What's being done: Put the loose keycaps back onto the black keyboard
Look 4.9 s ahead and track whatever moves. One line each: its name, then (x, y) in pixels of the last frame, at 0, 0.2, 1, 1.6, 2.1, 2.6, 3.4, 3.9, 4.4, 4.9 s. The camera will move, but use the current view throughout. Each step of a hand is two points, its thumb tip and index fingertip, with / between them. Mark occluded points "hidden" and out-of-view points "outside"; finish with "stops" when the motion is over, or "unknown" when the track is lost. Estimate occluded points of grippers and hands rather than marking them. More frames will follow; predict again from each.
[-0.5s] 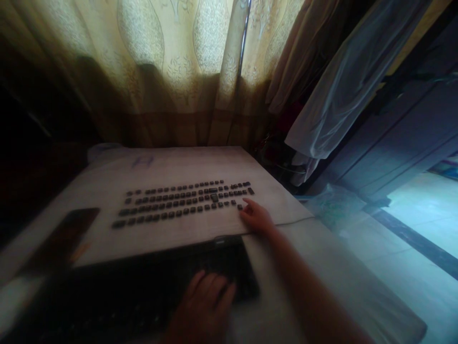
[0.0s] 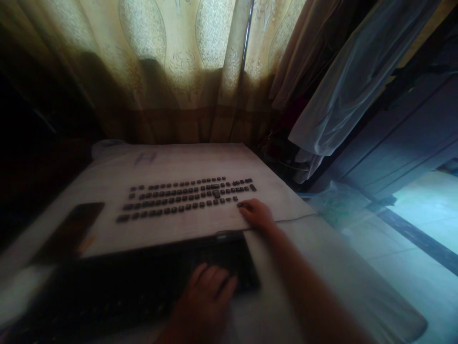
small black keycap: (240, 204) (240, 205) (250, 234) (249, 269) (247, 268) (247, 267) (245, 270) (250, 263) (246, 270) (246, 270)
left hand: (228, 295)/(236, 281) (227, 294)/(237, 280) (230, 297)/(239, 281) (231, 293)/(244, 279) (237, 295)/(244, 275) stops
right hand: (241, 209)/(239, 205) (241, 208)/(240, 205) (253, 237)/(248, 231) (251, 275)/(242, 266) (250, 275)/(242, 266) (251, 273)/(244, 267) (250, 275)/(244, 269) (253, 269)/(247, 262) (251, 274)/(244, 268) (251, 273)/(242, 266)

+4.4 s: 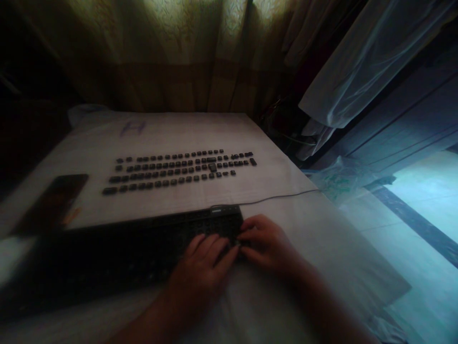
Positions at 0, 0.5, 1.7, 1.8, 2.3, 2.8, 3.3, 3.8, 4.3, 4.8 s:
left hand: (226, 264)/(238, 249) (226, 264)/(237, 250) (228, 267)/(239, 252) (228, 267)/(239, 252) (228, 265)/(239, 250) (229, 265)/(237, 250) (226, 267)/(238, 251) (226, 266)/(235, 251) (201, 264)/(212, 254) (199, 266)/(211, 253)
right hand: (244, 247)/(237, 241) (243, 246)/(235, 239) (242, 245)/(238, 242) (242, 245)/(237, 242) (241, 245)/(236, 241) (244, 244)/(234, 245) (251, 225)/(246, 230) (248, 219)/(247, 225) (245, 199)/(243, 203) (234, 179)/(236, 175)

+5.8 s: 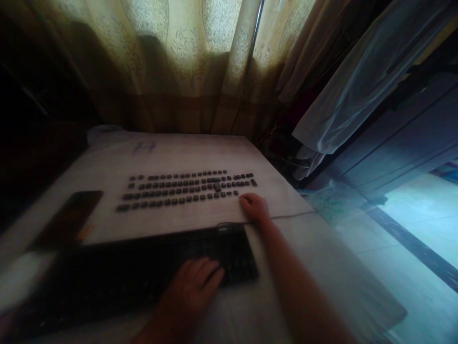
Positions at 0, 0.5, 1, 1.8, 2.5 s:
black keyboard: (147, 274) (147, 274) (180, 271) (202, 258) (201, 259)
left hand: (205, 283)/(223, 274) (97, 271)/(106, 248) (50, 289)/(65, 266) (108, 280)/(117, 260) (87, 253)/(97, 239)
right hand: (242, 200)/(238, 199) (240, 204)/(238, 203) (240, 222)/(239, 220) (261, 214)/(258, 215) (253, 216)/(250, 216)

